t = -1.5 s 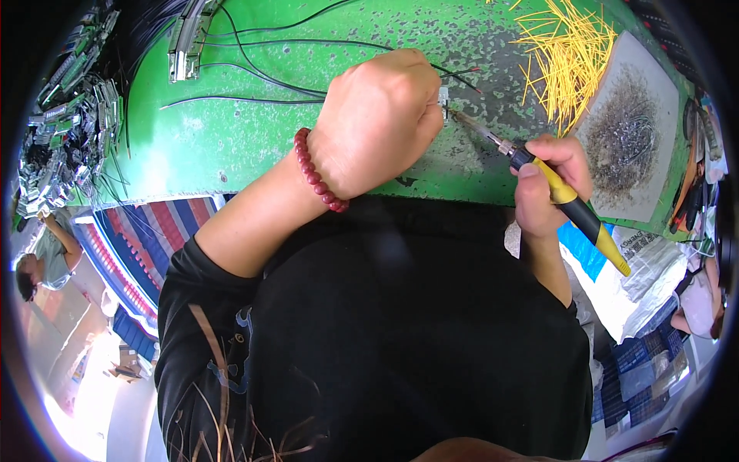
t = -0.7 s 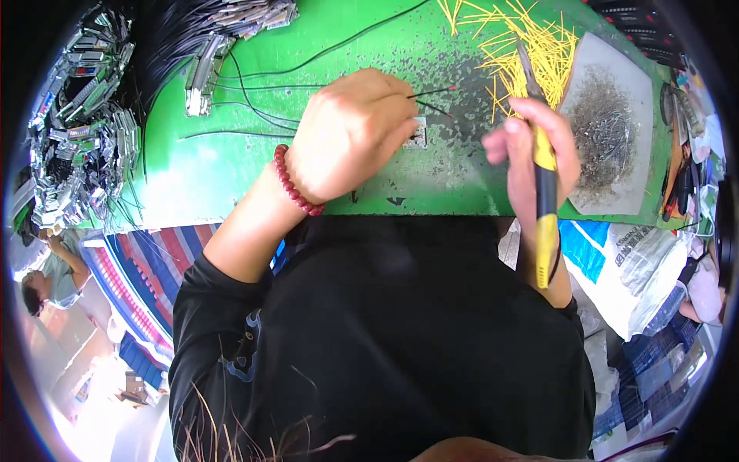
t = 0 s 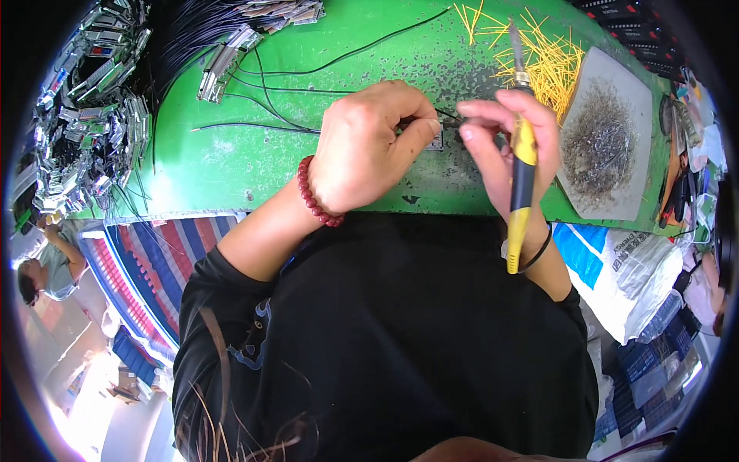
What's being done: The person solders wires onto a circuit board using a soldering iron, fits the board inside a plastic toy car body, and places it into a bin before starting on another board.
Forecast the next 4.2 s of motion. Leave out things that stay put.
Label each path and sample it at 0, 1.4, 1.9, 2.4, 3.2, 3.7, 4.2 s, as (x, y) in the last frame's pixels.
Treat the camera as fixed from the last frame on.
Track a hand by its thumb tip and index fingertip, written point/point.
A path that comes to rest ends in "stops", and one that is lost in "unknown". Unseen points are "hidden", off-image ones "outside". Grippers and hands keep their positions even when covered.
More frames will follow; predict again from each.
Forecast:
yellow and black soldering iron: (524, 144) (517, 153) (511, 145) (544, 172) (531, 189) (536, 187) (529, 184)
thin black wire: (289, 122) (304, 116) (310, 118) (309, 122) (317, 121) (320, 120) hidden
left hand: (428, 122)/(426, 119) (437, 143)/(431, 140) (438, 150)/(431, 146) (420, 133)/(418, 132) stops
right hand: (465, 126)/(497, 94) (457, 145)/(487, 110) (455, 147)/(476, 105) (561, 177)/(522, 124) (505, 179)/(513, 164) (516, 176)/(521, 163) (503, 173)/(512, 158)

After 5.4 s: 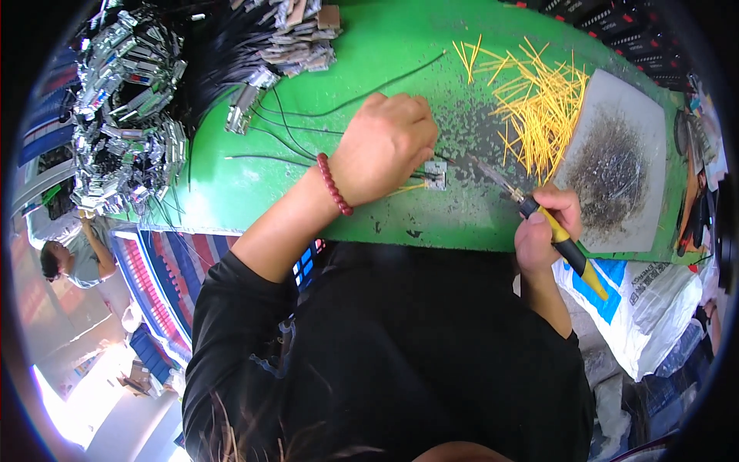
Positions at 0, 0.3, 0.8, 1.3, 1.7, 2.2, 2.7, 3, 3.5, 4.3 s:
yellow and black soldering iron: (550, 225) (548, 223) (509, 177) (521, 159) (493, 192) (517, 188) (522, 189) (513, 186) (499, 183) (502, 198)
thin black wire: (329, 132) (320, 111) (312, 156) (322, 162) (331, 160) (320, 161) (316, 166) stops
thin black wire: (352, 100) (352, 100) (319, 140) (331, 156) (338, 150) (325, 155) stops
left hand: (425, 143)/(424, 137) (419, 69)/(402, 59) (416, 158)/(415, 150) (430, 173)/(430, 162) (426, 188)/(430, 177) (425, 169)/(422, 163) (429, 164)/(426, 159) (430, 168)/(428, 164) (429, 175)/(427, 173) (426, 159)/(419, 158)
right hand: (530, 213)/(540, 199) (530, 212)/(540, 194) (458, 162)/(477, 127) (468, 134)/(470, 106) (465, 175)/(463, 150) (463, 182)/(487, 141) (464, 169)/(491, 136) (462, 171)/(482, 140) (454, 168)/(462, 139) (458, 182)/(472, 154)

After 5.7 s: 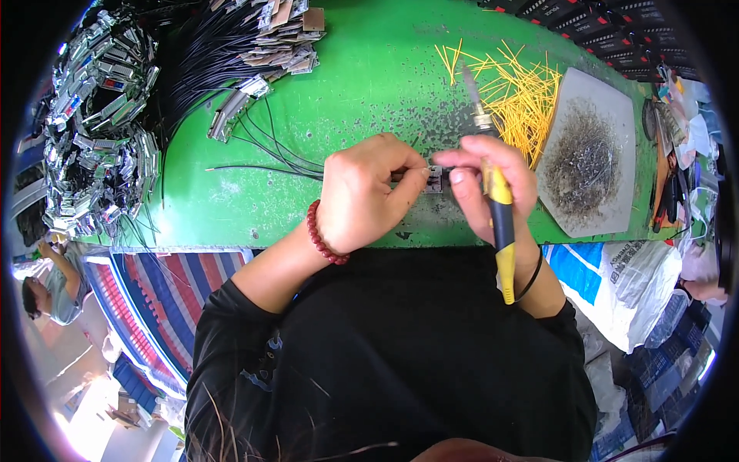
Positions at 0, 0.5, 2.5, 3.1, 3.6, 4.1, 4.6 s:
yellow and black soldering iron: (498, 185) (491, 190) (618, 228) (598, 234) (529, 226) (524, 220) (536, 222)
thin black wire: (312, 170) (312, 170) (323, 149) (335, 154) stops
thin black wire: (314, 164) (314, 165) (323, 158) (338, 155) stops
right hand: (452, 173)/(463, 141) (451, 182)/(453, 168) (613, 208)/(617, 201) (596, 224)/(597, 213) (506, 215)/(514, 199) (499, 211)/(509, 197) (516, 212)/(522, 198)

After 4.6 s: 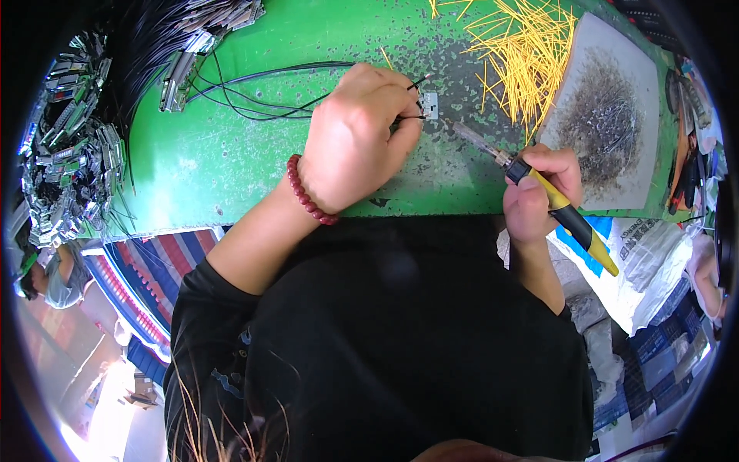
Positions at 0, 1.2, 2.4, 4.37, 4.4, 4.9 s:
yellow and black soldering iron: (545, 192) (543, 183) (505, 123) (480, 120) (479, 120) (554, 170)
left hand: (407, 114)/(406, 110) (409, 103)/(400, 104) (416, 98)/(409, 93) (412, 103)/(405, 96) (412, 102)/(405, 97) (408, 103)/(401, 102)
right hand: (521, 178)/(529, 159) (526, 171)/(536, 152) (457, 103)/(468, 68) (440, 101)/(436, 66) (439, 101)/(435, 65) (556, 169)/(531, 109)

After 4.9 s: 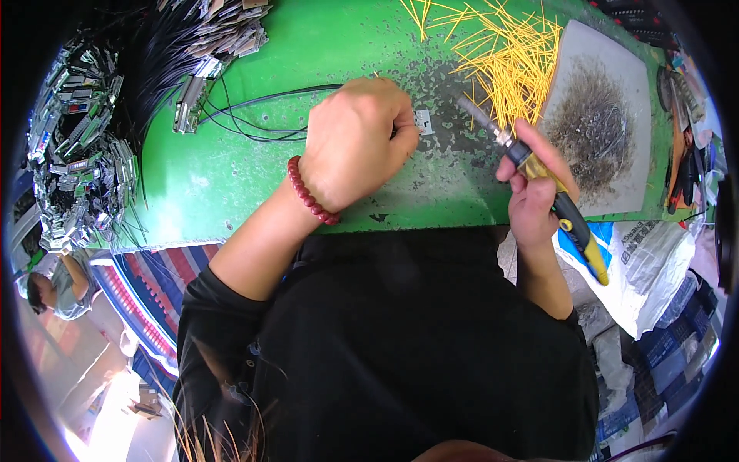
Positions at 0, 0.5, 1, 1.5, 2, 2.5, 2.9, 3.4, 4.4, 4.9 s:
yellow and black soldering iron: (539, 179) (529, 190) (528, 192) (530, 191) (530, 190) (535, 196) (533, 191) (523, 186) (531, 185) (520, 178)
thin black wire: (291, 136) (293, 136) (293, 135) (294, 133) (291, 132) (283, 137) (283, 136) (288, 138) (273, 137) hidden
left hand: (403, 124)/(396, 123) (403, 125)/(396, 127) (406, 124)/(395, 128) (405, 126)/(394, 130) (405, 124)/(396, 126) (399, 125)/(391, 125) (403, 118)/(390, 117) (404, 118)/(391, 119) (397, 119)/(391, 116) (341, 43)/(331, 30)
right hand: (540, 178)/(516, 123) (498, 174)/(511, 160) (494, 177)/(509, 161) (497, 176)/(511, 160) (497, 178)/(512, 160) (505, 184)/(516, 167) (502, 181)/(515, 162) (490, 171)/(505, 155) (504, 172)/(521, 149) (497, 167)/(506, 134)

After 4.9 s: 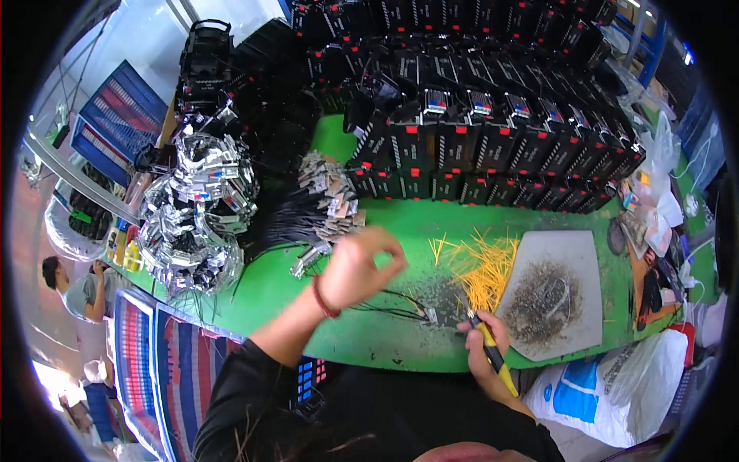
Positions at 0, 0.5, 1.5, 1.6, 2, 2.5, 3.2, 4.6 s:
yellow and black soldering iron: (486, 338) (475, 342) (500, 274) (487, 279) (469, 284) (454, 282) (448, 228) (466, 311)
black plastic toy car body: (367, 136) (371, 116) (434, 308) (432, 299) (419, 299) (419, 309) (411, 234) (403, 251)
left hand: (397, 263)/(395, 257) (366, 121)/(358, 131) (343, 330)/(347, 323) (349, 315)/(359, 302) (392, 298)/(399, 271) (382, 310)/(391, 312) (402, 276)/(413, 278) (419, 305)/(416, 301)
right hand: (471, 332)/(479, 313) (458, 327)/(464, 308) (479, 272)/(485, 261) (476, 272)/(480, 272) (452, 276)/(450, 264) (440, 271)/(435, 261) (425, 206)/(422, 205) (440, 305)/(450, 289)

